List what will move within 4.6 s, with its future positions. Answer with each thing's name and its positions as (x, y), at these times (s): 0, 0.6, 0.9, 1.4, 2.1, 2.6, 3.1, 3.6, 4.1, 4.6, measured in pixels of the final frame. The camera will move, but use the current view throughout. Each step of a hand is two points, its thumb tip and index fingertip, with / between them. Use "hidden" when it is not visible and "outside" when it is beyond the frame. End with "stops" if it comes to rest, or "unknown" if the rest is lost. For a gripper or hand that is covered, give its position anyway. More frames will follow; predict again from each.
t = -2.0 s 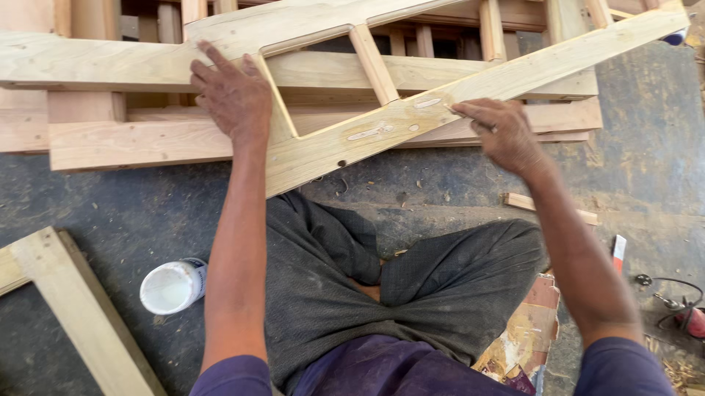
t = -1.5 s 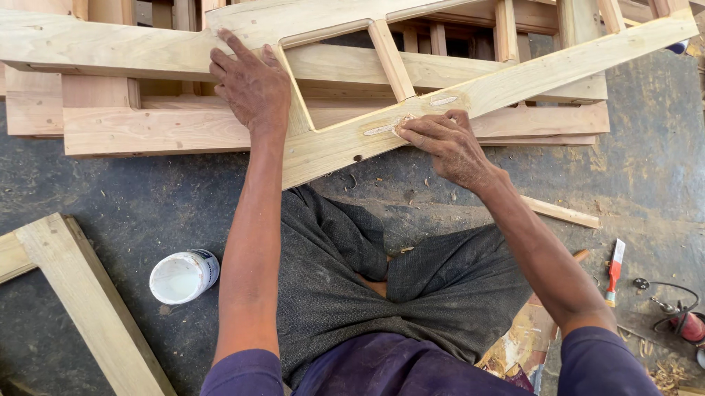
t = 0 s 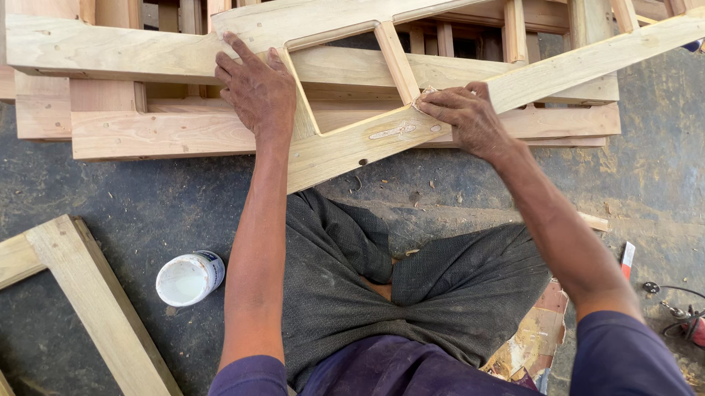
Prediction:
small metal putty scraper with filler: (425, 100) (425, 101) (429, 91) (428, 93) (531, 195) (505, 204) (499, 202) (493, 202) (491, 200) (479, 192)
left hand: (272, 54)/(225, 36) (272, 53)/(223, 34) (271, 49)/(224, 31) (274, 48)/(227, 29) (319, 43)/(291, 14) (411, 108)/(416, 103) (399, 108)/(403, 110) (409, 109)/(414, 104) (407, 110)/(407, 96) (418, 113)/(401, 104)
right hand: (434, 116)/(419, 112) (448, 104)/(420, 112) (455, 92)/(425, 100) (449, 83)/(423, 94) (529, 200)/(533, 183) (501, 213)/(505, 192) (494, 210)/(499, 189) (487, 210)/(492, 190) (488, 213)/(490, 190) (478, 201)/(481, 180)

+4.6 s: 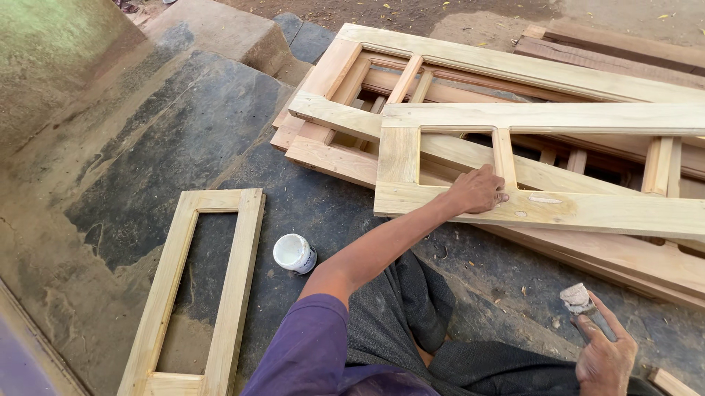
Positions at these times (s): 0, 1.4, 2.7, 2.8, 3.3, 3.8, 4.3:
left hand: (508, 197)/(499, 192) (406, 155)/(397, 165) (398, 166)/(399, 160) (399, 167)/(399, 161) (397, 166)/(397, 162) (396, 167)/(398, 162) (409, 157)/(401, 156)

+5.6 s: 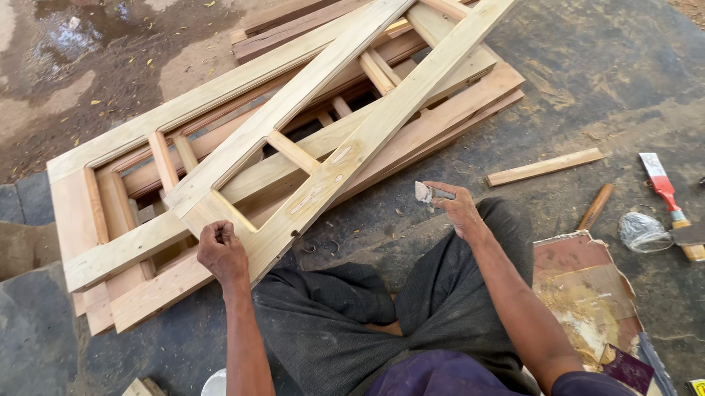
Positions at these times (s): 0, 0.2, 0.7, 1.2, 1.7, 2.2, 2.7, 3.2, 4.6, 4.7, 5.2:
long pale wooden window frame with crossbars: (393, 110) (393, 110) (393, 110) (389, 113) (383, 121) (350, 148) (335, 157) (333, 162) (349, 158) (365, 148) (423, 90)
small metal putty scraper with filler: (432, 194) (423, 195) (425, 195) (423, 203) (423, 203) (427, 208) (436, 210) (438, 211) (431, 208) (431, 210) (430, 202)
left hand: (228, 223)/(227, 226) (244, 207)/(249, 211) (355, 155)/(347, 172) (403, 136)/(371, 115) (399, 148)/(366, 122) (345, 198)/(317, 159) (309, 207)/(281, 174) (286, 199)/(281, 177) (147, 297)/(135, 316) (175, 290)/(160, 310) (292, 249)/(306, 254)
right hand: (432, 204)/(424, 185) (428, 205)/(418, 185) (427, 207)/(414, 189) (430, 212)/(414, 194) (425, 213)/(413, 195) (431, 219)/(421, 200) (442, 217)/(430, 198) (442, 215)/(433, 198) (437, 215)/(429, 199) (434, 216)/(426, 199) (435, 209)/(428, 191)

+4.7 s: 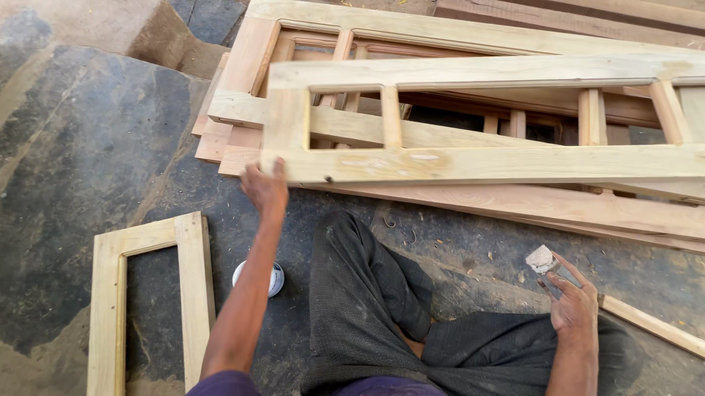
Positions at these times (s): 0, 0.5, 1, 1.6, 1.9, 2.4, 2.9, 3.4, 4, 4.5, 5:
long pale wooden window frame with crossbars: (534, 163) (647, 150) (674, 135) stops
small metal putty scraper with filler: (548, 267) (557, 261) (570, 252) (567, 265) (564, 266) (557, 264) (555, 264) (553, 268) (553, 270) (553, 271) (584, 284)
left hand: (281, 159)/(258, 164) (400, 201)/(402, 214) (457, 191)/(439, 143) (415, 100)/(379, 76) (497, 123)/(469, 92) (510, 116)/(491, 84) (384, 111)/(353, 97) (380, 139)/(369, 131) (374, 138)/(373, 132) (409, 149)/(395, 136) (384, 160)/(374, 157)
right hand: (548, 275)/(551, 253) (558, 271)/(565, 250) (567, 264)/(589, 243) (566, 277)/(581, 255) (566, 277)/(578, 255) (561, 272)/(572, 251) (557, 273)/(567, 249) (553, 277)/(566, 255) (553, 277)/(563, 256) (554, 277)/(564, 257) (579, 291)/(601, 270)

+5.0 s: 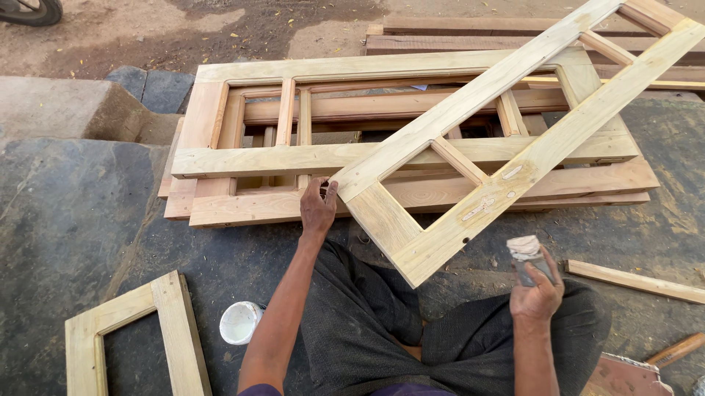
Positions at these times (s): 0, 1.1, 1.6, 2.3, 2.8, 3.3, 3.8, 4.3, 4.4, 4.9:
small metal putty scraper with filler: (528, 257) (366, 144) (378, 154) (360, 161) (345, 166) (330, 183) (340, 193) (340, 199) (343, 203) (360, 204)
left hand: (336, 181)/(326, 180) (334, 202)/(312, 177) (334, 202)/(312, 177) (335, 204)/(314, 179) (336, 205)/(315, 182) (340, 205)/(320, 182) (342, 206)/(325, 185) stops
right hand: (525, 265)/(537, 243) (385, 159)/(362, 147) (395, 154)/(375, 158) (373, 162)/(358, 169) (362, 168)/(344, 173) (344, 187)/(329, 188) (350, 215)/(335, 203) (352, 202)/(337, 201) (361, 203)/(341, 209) (370, 196)/(356, 202)

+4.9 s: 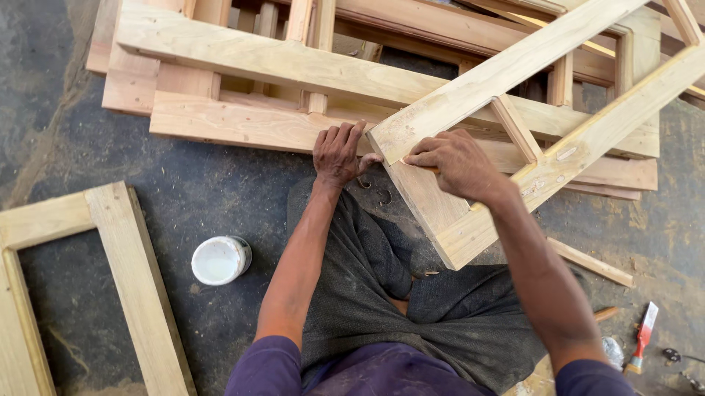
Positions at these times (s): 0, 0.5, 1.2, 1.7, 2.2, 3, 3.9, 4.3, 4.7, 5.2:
small metal putty scraper with filler: (412, 162) (431, 97) (419, 105) (410, 132) (417, 179) (413, 189) (437, 162) (407, 165) (406, 189) (534, 237)
right hand: (428, 156)/(405, 158) (435, 107)/(426, 105) (414, 118)/(404, 117) (405, 139)/(399, 133) (436, 174)/(415, 178) (429, 191)/(406, 189) (457, 167)/(435, 170) (417, 175)/(407, 171) (425, 206)/(408, 188) (522, 255)/(544, 239)

